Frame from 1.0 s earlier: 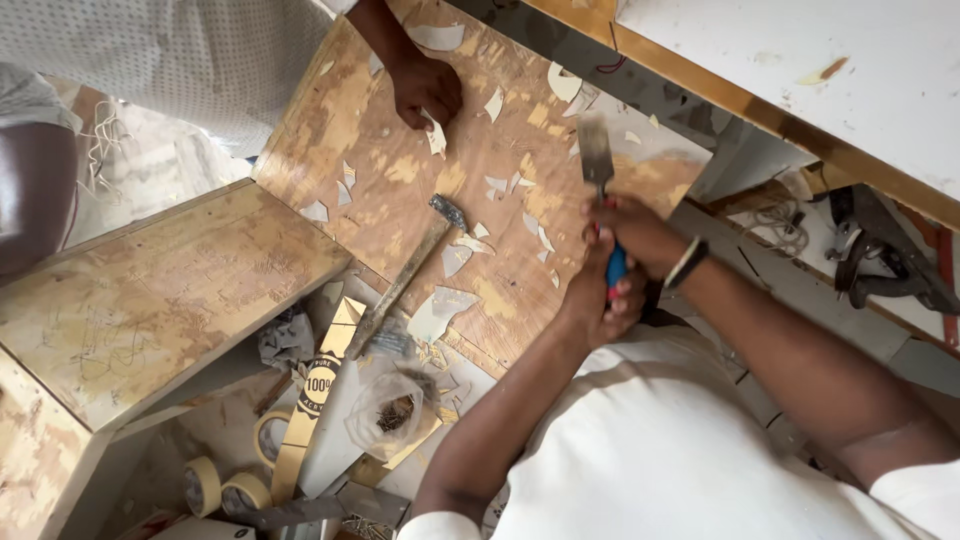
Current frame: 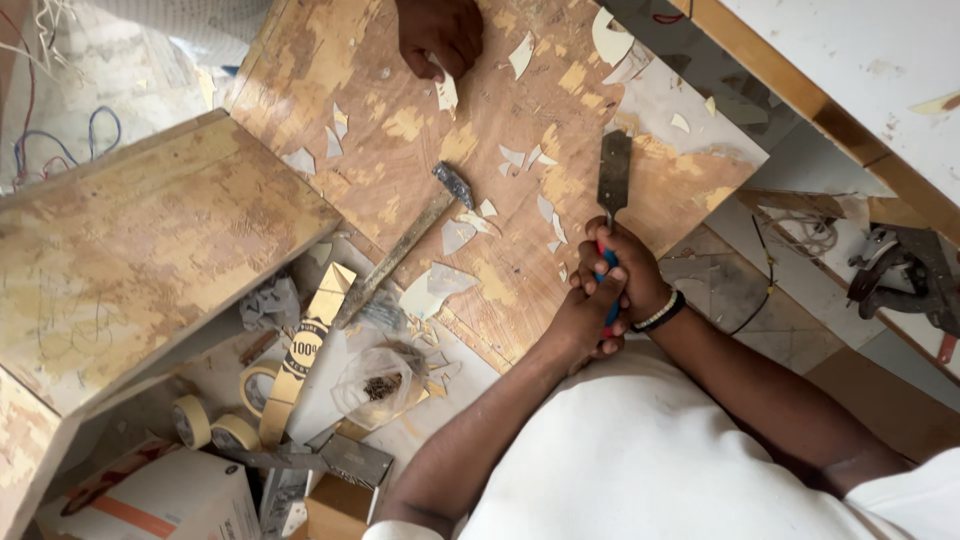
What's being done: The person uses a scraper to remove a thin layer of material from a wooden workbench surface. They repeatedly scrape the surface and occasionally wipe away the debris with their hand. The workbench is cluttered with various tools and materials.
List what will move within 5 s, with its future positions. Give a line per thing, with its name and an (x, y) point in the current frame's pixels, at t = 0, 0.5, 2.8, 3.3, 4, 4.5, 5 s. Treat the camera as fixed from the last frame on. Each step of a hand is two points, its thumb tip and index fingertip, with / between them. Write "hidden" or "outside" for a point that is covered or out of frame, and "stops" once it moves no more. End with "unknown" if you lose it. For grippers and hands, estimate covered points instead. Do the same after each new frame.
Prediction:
scraper with blue and red handle: (610, 228) (618, 254) (643, 250) (647, 262) (662, 265) (655, 288) (670, 276)
right hand: (604, 230)/(598, 241) (605, 245)/(601, 250) (633, 236)/(631, 245) (638, 248)/(637, 258) (660, 259)/(650, 271) (661, 261)/(640, 275) (680, 255)/(650, 262)

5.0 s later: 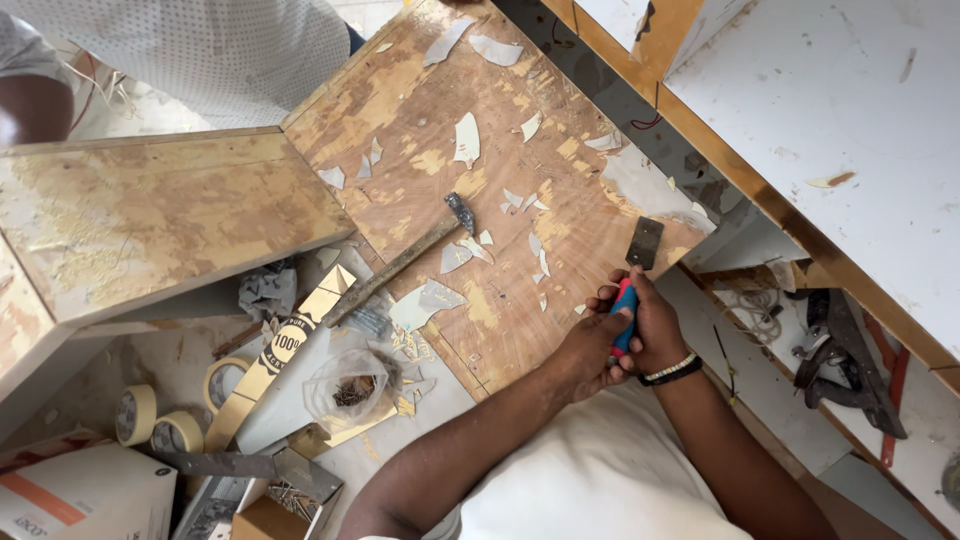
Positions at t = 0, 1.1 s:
right hand: (640, 270)/(615, 279) (641, 245)/(612, 261)

